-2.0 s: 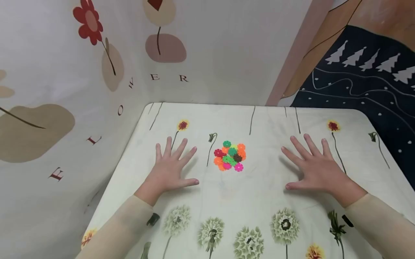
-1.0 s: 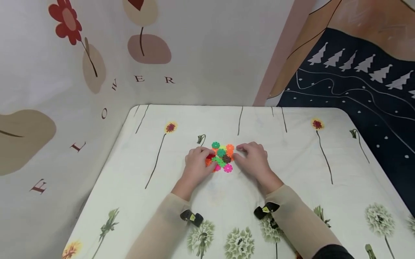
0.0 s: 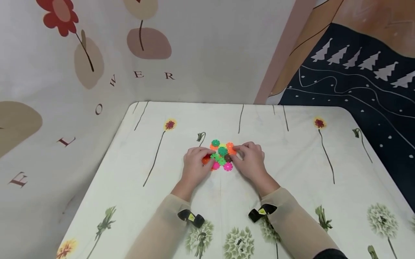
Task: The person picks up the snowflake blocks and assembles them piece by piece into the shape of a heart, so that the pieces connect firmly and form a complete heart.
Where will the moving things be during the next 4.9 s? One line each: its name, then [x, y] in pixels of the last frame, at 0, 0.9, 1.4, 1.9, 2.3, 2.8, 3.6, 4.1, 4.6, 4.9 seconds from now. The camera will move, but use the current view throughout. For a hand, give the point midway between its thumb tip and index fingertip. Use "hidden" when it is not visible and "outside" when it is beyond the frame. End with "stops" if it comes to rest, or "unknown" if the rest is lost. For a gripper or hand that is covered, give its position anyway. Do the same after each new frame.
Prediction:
orange snowflake block: [231, 151] [232, 151] [225, 155] [225, 157] [225, 159] [224, 160] [219, 152] stops
brown snowflake block: [228, 158] [228, 158] [228, 158] [228, 158] [228, 158] [228, 158] [228, 158] [231, 151] [229, 149] [226, 151]
right hand: [226, 152] [228, 149] [219, 156] [219, 158] [219, 160] [218, 159] [223, 156] [223, 153] [223, 149] [223, 149]

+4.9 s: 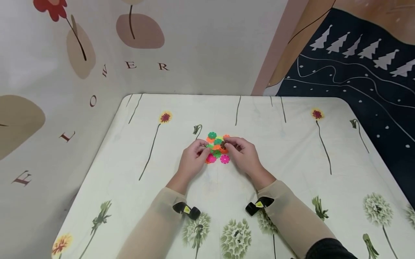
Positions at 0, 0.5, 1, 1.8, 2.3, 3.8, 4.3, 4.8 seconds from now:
light green snowflake block: [210, 147] [210, 147] [211, 148] [210, 149] [208, 146] [200, 145] stops
orange snowflake block: [217, 147] [217, 148] [217, 149] [216, 150] [214, 149] [207, 148] stops
brown snowflake block: [223, 145] [224, 145] [223, 145] [222, 148] [220, 149] [214, 149] stops

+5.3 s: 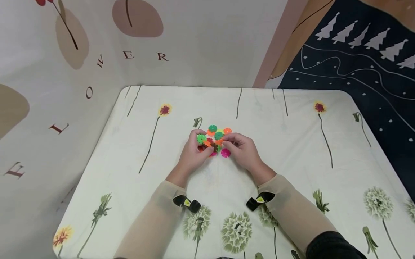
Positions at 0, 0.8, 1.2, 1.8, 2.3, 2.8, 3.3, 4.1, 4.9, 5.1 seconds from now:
light green snowflake block: [202, 139] [206, 134] [207, 134] [207, 135] [206, 136] [206, 133] [207, 132] [208, 136] stops
orange snowflake block: [220, 142] [218, 144] [217, 147] [216, 150] [215, 150] [215, 147] [216, 145] [217, 150] stops
right hand: [217, 141] [215, 145] [214, 148] [214, 151] [213, 151] [213, 149] [214, 147] [214, 150] stops

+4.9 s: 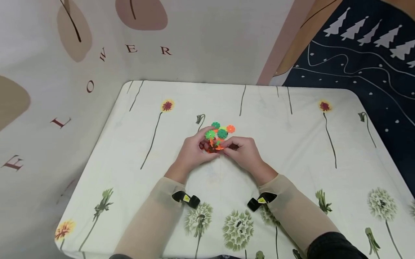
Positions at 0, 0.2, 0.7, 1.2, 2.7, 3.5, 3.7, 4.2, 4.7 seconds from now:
light green snowflake block: [210, 135] [209, 134] [204, 130] [204, 129] [206, 131] [206, 132] [206, 132] [208, 128] [209, 130]
orange snowflake block: [211, 142] [211, 142] [206, 136] stops
brown snowflake block: [213, 148] [213, 148] [210, 141] stops
left hand: [212, 141] [211, 141] [206, 135] [204, 134] [207, 135] [206, 134] [205, 133] [209, 142] [211, 143]
right hand: [216, 148] [216, 148] [215, 145] [216, 145] [217, 138] [216, 143] stops

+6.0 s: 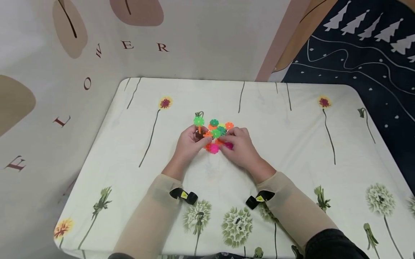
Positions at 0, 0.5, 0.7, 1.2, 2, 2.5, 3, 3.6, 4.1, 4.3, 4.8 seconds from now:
light green snowflake block: [199, 121] [198, 119] [198, 118] [200, 119] [200, 118] [200, 121] [201, 131] [197, 139] [200, 146] hidden hidden
brown snowflake block: [200, 135] [197, 135] [196, 134] [198, 135] [198, 135] [198, 136] hidden hidden [211, 153] stops
orange snowflake block: [207, 135] [204, 134] [204, 133] [206, 135] [206, 134] [206, 135] [211, 138] [211, 143] stops
left hand: [203, 135] [203, 134] [202, 132] [203, 133] [203, 132] [203, 135] [206, 136] [207, 136] [207, 143] [206, 141] [203, 138]

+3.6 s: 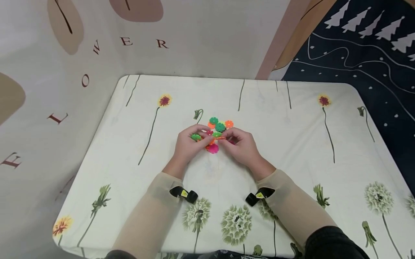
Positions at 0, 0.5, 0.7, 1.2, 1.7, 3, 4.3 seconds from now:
right hand: [214, 140] [213, 140] [213, 142] [215, 138] [214, 141] [215, 142] [222, 144]

